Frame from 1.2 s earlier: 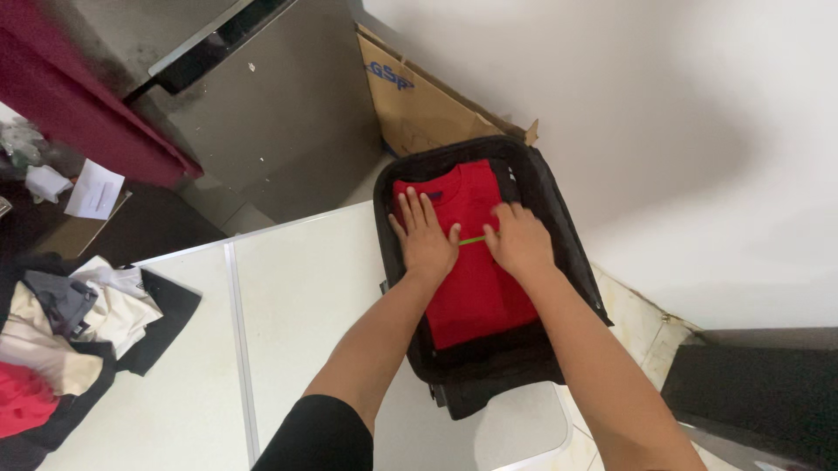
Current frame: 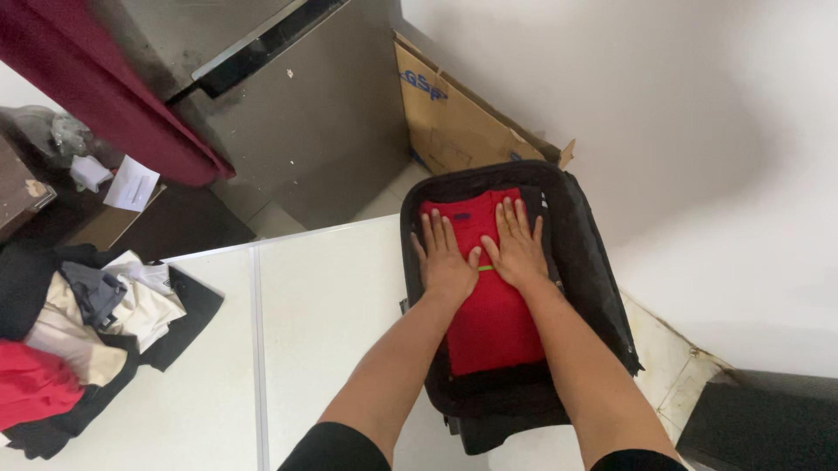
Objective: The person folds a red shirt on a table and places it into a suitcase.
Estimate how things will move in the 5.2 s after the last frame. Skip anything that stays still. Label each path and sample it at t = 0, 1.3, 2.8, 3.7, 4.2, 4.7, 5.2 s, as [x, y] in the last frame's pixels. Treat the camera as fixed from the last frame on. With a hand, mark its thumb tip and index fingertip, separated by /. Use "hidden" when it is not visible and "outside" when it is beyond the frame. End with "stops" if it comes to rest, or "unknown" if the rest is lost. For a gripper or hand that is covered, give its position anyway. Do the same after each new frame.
folded red shirt with green stripe: [487, 281] [485, 276] [485, 279] [487, 270] [494, 270] [490, 264] [498, 268]
left hand: [478, 252]/[444, 217] [479, 234]/[468, 204] [516, 260]/[511, 209] [513, 331]/[476, 275] [525, 385]/[508, 335] [534, 386]/[513, 356] [537, 391]/[524, 360]
right hand: [483, 239]/[502, 203] [479, 232]/[490, 199] [478, 279]/[462, 285] [487, 224]/[504, 188] [439, 236]/[445, 199] [476, 211]/[490, 176] [425, 234]/[420, 199]

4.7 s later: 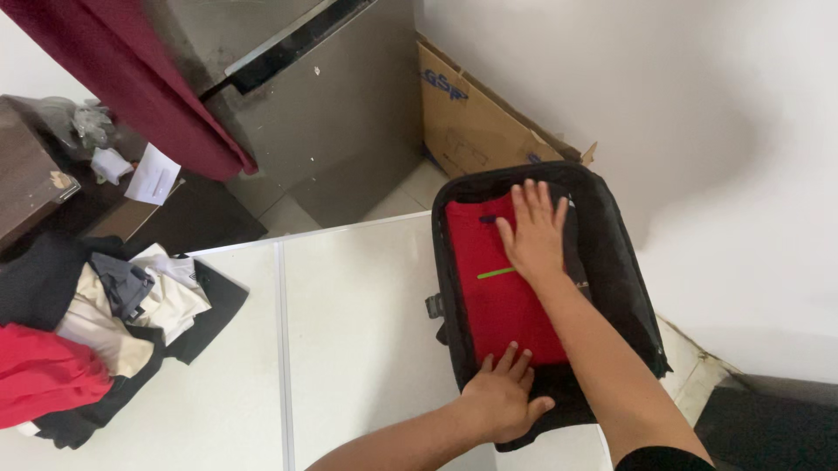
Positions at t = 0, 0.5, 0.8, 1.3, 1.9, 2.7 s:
left hand: [551, 405]/[530, 373] [555, 410]/[541, 379] [556, 411]/[546, 377] [552, 413]/[537, 386] [401, 416]/[408, 402] [353, 407]/[352, 380]
right hand: [498, 227]/[514, 194] [446, 247]/[443, 213] [450, 240]/[460, 201] [511, 228]/[532, 198] [424, 368]/[427, 327] [369, 386]/[373, 358]

